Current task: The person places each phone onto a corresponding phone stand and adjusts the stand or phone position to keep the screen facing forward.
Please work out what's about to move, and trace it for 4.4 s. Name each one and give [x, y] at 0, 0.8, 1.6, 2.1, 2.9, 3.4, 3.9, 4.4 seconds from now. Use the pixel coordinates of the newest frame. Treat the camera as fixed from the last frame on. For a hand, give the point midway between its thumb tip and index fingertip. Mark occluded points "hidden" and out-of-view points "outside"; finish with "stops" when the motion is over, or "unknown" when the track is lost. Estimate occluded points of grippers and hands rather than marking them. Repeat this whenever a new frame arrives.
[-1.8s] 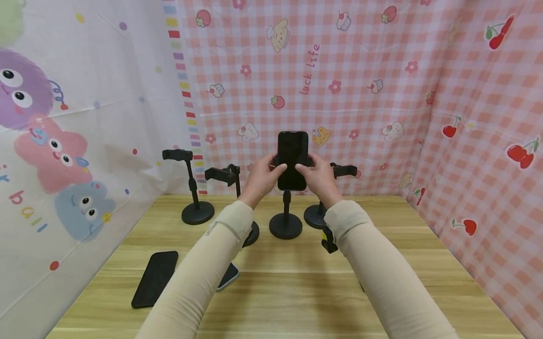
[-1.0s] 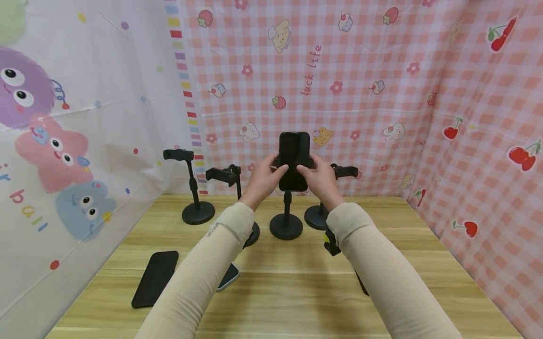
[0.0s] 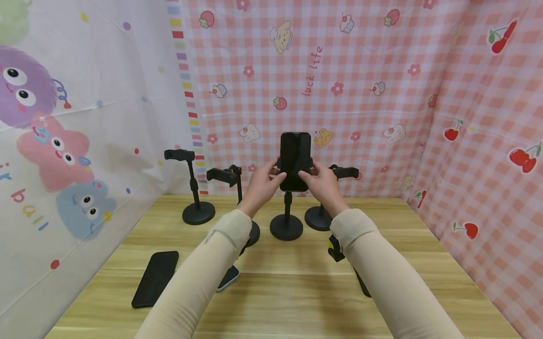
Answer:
black phone stand: [322, 204] [322, 204] [322, 204] [322, 204] [328, 199] [333, 200] stops
left hand: [282, 165] [281, 187] [273, 234] [273, 237] [273, 237] [273, 240] stops
right hand: [299, 166] [322, 155] [349, 158] [351, 160] [344, 168] [344, 174] stops

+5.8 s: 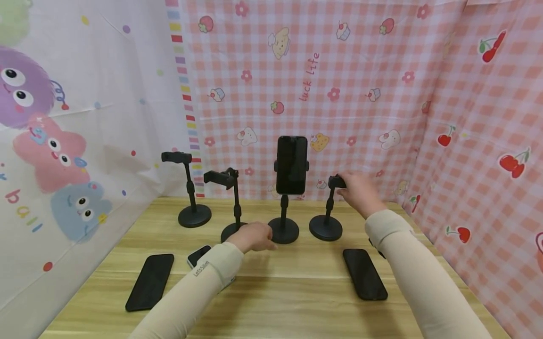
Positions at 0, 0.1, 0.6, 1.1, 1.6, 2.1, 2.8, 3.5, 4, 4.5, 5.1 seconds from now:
right hand: [332, 183] [332, 183] [335, 184] [334, 185] [336, 182] [334, 181] [343, 177] [355, 184] [363, 208] [365, 229] [360, 245]

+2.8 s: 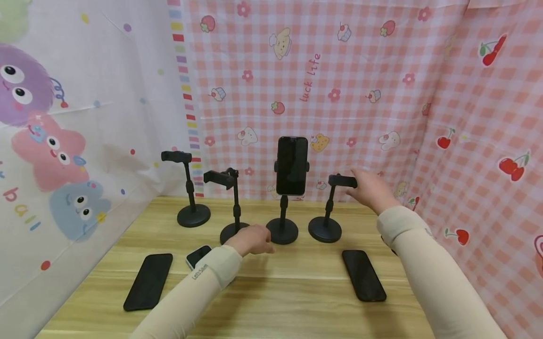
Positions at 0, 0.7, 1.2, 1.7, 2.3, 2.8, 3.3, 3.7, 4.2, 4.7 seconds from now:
right hand: [343, 178] [355, 185] [363, 209] [365, 230] [360, 246] [354, 258] [353, 266] [355, 271] stops

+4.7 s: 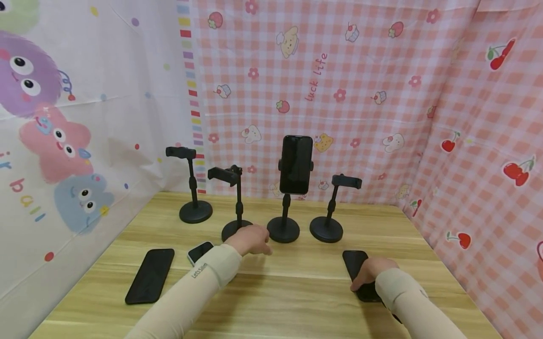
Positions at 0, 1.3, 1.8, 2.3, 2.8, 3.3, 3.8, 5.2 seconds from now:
black smartphone: [363, 275] [359, 267] [357, 265] [353, 263] [346, 258] [341, 250] [340, 238] [347, 204]
left hand: [267, 247] [268, 247] [268, 246] [268, 248] [269, 248] [271, 248] [273, 248] [302, 228]
right hand: [357, 276] [357, 271] [355, 269] [350, 266] [343, 265] [338, 262] [335, 250] [338, 215]

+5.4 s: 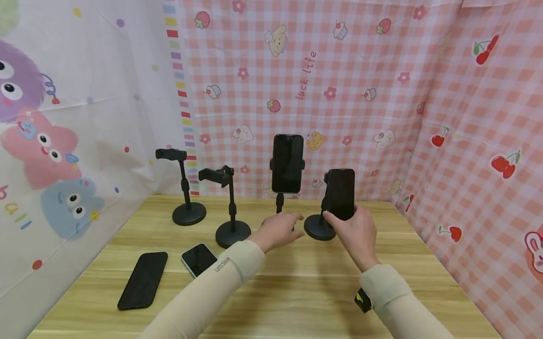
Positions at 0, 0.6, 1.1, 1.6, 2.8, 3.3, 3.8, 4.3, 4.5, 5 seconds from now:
black smartphone: [340, 197] [342, 185] [340, 181] [341, 178] [345, 177] stops
left hand: [302, 223] [314, 202] [318, 185] [321, 177] [333, 179] [336, 180] [338, 179] [336, 177] [336, 179] [335, 182]
right hand: [330, 209] [331, 198] [329, 195] [329, 192] [335, 191] [337, 190] stops

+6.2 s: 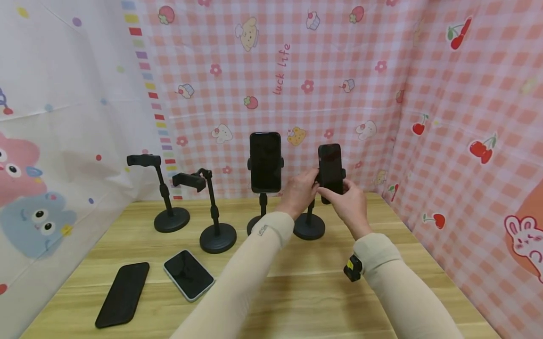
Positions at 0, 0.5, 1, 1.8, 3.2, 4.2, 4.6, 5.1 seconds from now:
right hand: [322, 184] [322, 185] [322, 184] [323, 185] [327, 179] [323, 174] stops

